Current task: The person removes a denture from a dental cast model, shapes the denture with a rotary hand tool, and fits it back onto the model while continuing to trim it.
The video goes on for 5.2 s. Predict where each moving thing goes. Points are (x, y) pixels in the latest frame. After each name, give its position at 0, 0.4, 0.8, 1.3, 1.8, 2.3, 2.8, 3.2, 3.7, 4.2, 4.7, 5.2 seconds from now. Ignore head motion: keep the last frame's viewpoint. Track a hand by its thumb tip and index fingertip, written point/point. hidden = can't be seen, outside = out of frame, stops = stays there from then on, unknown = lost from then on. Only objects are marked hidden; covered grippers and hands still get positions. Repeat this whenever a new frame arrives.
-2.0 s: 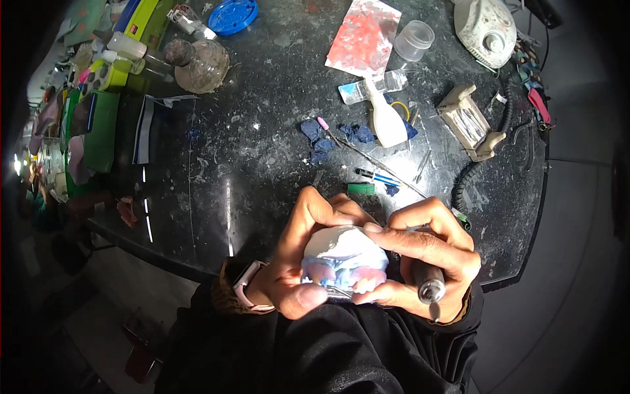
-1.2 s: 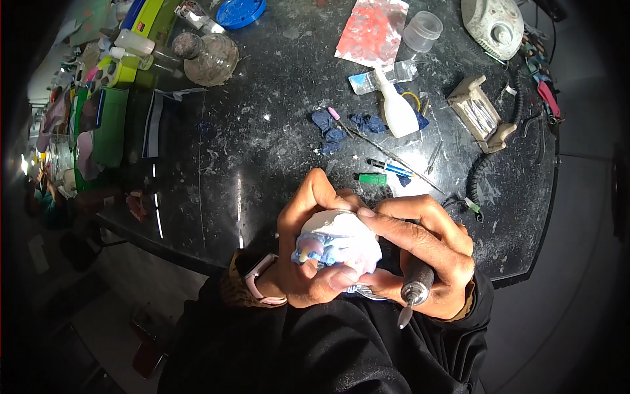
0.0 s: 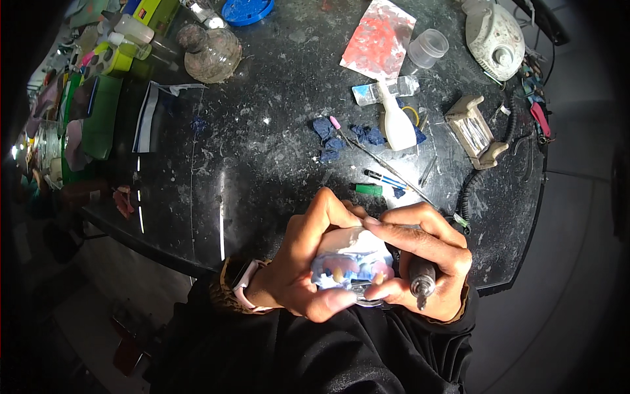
white and blue dental cast on hinged articulator: (352, 256) (341, 235) (334, 243) (342, 246) (351, 249) (359, 255) (347, 255) (343, 258) (342, 268) (335, 251) (335, 260) (322, 249)
dark rotary handpiece with coiled cord: (421, 273) (411, 269) (407, 274) (420, 272) (429, 303) (434, 296) (438, 291) (430, 293) (424, 289) (414, 284) (415, 274) (528, 179)
pink partial denture: (343, 268) (354, 240) (348, 253) (360, 257) (348, 262) (357, 269) (348, 269) (336, 267) (367, 280) (356, 262) (348, 275) (333, 254)
left hand: (350, 289)/(347, 234) (362, 261)/(342, 212) (345, 265)/(332, 213) (352, 274)/(334, 212) (349, 282)/(336, 202) (366, 290)/(344, 216) (343, 289)/(337, 197) (329, 292)/(370, 213) (329, 308)/(362, 222) (319, 273)/(343, 212) (339, 287)/(334, 222) (269, 256)/(323, 207)
right hand: (359, 293)/(372, 226) (354, 286)/(368, 219) (352, 278)/(362, 226) (361, 278)/(370, 229) (376, 265)/(387, 247) (371, 280)/(391, 252) (365, 286)/(383, 258) (363, 292)/(378, 262) (358, 306)/(357, 244) (353, 292)/(358, 237) (362, 295)/(355, 245) (534, 161)/(545, 143)

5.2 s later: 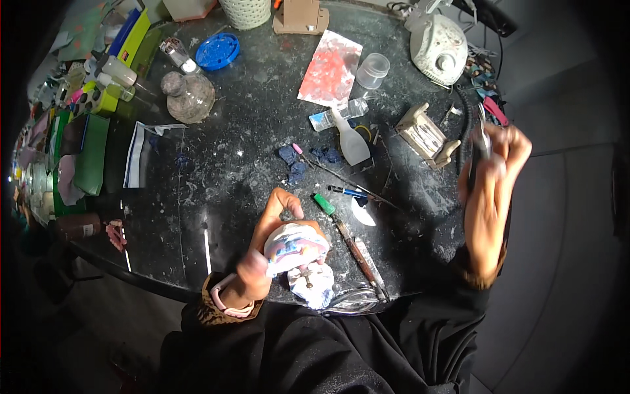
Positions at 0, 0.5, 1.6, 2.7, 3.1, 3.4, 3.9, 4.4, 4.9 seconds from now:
white and blue dental cast on hinged articulator: (297, 248) (297, 257) (299, 265) (284, 263) (285, 273) (284, 277) (308, 285) stops
dark rotary handpiece with coiled cord: (479, 163) (444, 131) stops
pink partial denture: (307, 251) (310, 260) (302, 277) (291, 271) (294, 283) (294, 285) (330, 297) (310, 301) (304, 302)
left hand: (252, 249)/(297, 217) (258, 211)/(326, 233) (299, 307)/(291, 215) (289, 283)/(291, 240) (298, 293)/(289, 251) (293, 295)/(283, 256) (283, 307)/(308, 255) (304, 320)/(310, 263) (303, 321)/(305, 264)
right hand: (478, 144)/(489, 126) (374, 211)/(401, 167) (314, 272)/(326, 250) (297, 292)/(305, 242) (301, 305)/(301, 258) (302, 303)/(301, 261) (323, 316)/(332, 273) (325, 324)/(338, 277) (314, 328)/(318, 260)

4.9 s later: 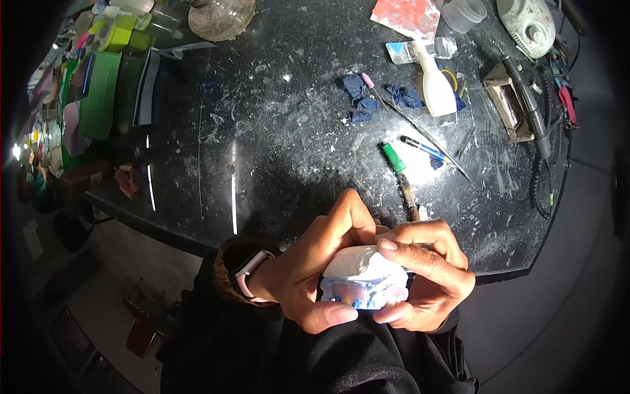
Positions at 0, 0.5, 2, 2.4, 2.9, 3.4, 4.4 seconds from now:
white and blue dental cast on hinged articulator: (363, 276) (356, 264) (350, 274) (352, 282) (362, 271) (368, 271) (359, 280)
pink partial denture: (352, 293) (379, 283) (374, 294) (377, 300) (389, 287) (396, 286) (385, 296)
left hand: (348, 317)/(358, 239) (372, 300)/(357, 234) (347, 298)/(346, 240) (353, 305)/(353, 243) (363, 304)/(359, 236) (347, 306)/(362, 227) (357, 318)/(352, 236)
right hand: (358, 322)/(382, 243) (363, 323)/(373, 234) (361, 309)/(372, 248) (355, 321)/(370, 247) (368, 314)/(383, 239) (375, 317)/(385, 239) (370, 321)/(378, 250)

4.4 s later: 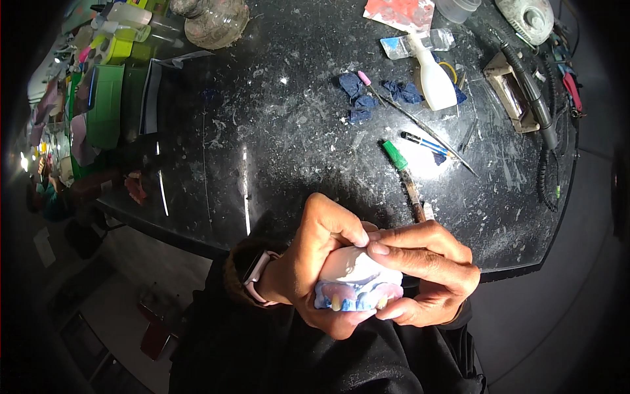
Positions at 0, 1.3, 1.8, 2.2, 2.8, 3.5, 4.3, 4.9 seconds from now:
white and blue dental cast on hinged articulator: (358, 279) (362, 244) (365, 240) (365, 242) (365, 241) (362, 236) (355, 246) (348, 259)
pink partial denture: (384, 295) (393, 247) (397, 242) (396, 243) (396, 244) (387, 247) (369, 264) (365, 276)
left hand: (357, 317)/(350, 234) (397, 277)/(363, 213) (393, 267)/(358, 200) (399, 273)/(367, 200) (397, 272)/(364, 202) (387, 266)/(362, 198) (364, 273)/(357, 211) (377, 278)/(358, 233)
right hand: (370, 320)/(374, 248) (380, 276)/(380, 205) (384, 271)/(382, 198) (381, 273)/(382, 200) (385, 279)/(381, 199) (375, 281)/(380, 201) (369, 306)/(376, 217) (366, 301)/(378, 230)

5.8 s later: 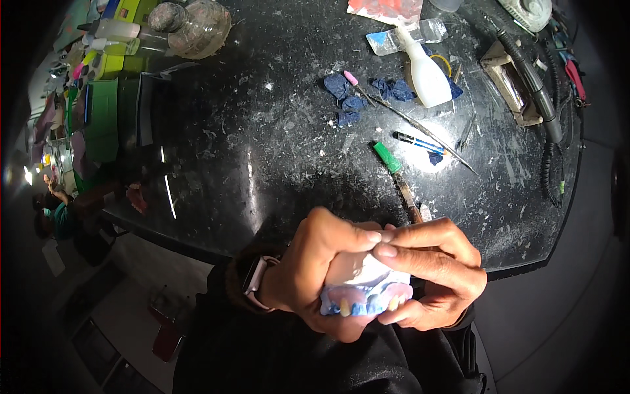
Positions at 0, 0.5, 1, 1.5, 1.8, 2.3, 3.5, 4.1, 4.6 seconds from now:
white and blue dental cast on hinged articulator: (365, 284) (367, 290) (380, 293) (385, 313) (385, 312) (392, 302) (398, 314) (380, 287) (382, 274)
pink partial denture: (394, 295) (353, 307) (373, 311) hidden hidden hidden hidden (374, 287) (372, 266)
left hand: (362, 328)/(362, 245) (336, 288)/(363, 243) (360, 282)/(381, 248) (393, 264)/(398, 252) (392, 268)/(397, 250) (398, 248)/(397, 252) (401, 256)/(410, 234) (375, 230)/(419, 234) (352, 203)/(410, 230)
right hand: (367, 320)/(380, 255) (377, 294)/(395, 278) (387, 282)/(404, 270) (401, 306)/(399, 296) (403, 306)/(399, 297) (401, 295)/(419, 281) (389, 304)/(422, 267) (395, 290)/(432, 264) (398, 275)/(442, 243)

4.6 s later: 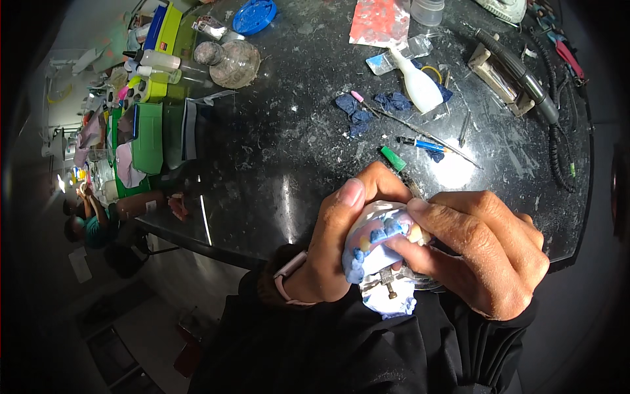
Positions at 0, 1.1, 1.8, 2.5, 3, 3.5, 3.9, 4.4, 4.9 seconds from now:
white and blue dental cast on hinged articulator: (380, 241) (371, 252) (364, 272) (360, 272) (328, 353) (315, 340) (344, 310) (348, 301) (352, 294)
pink partial denture: (370, 234) (400, 232) (387, 258) (380, 261) (322, 376) (313, 358) hidden hidden hidden
left hand: (348, 178)/(409, 210) (320, 278)/(359, 169) (395, 302)/(349, 207) (369, 302)/(339, 219) (323, 358)/(351, 319) (320, 329)/(357, 306) (363, 291)/(387, 289) (366, 277)/(388, 266) (376, 274)/(397, 251)
right hand: (395, 245)/(423, 202) (378, 335)/(455, 271) (384, 300)/(433, 293) (376, 301)/(411, 291) (367, 355)/(345, 352) (357, 355)/(333, 346) (381, 310)/(362, 301) (380, 286)/(361, 275) (387, 289)/(368, 271)

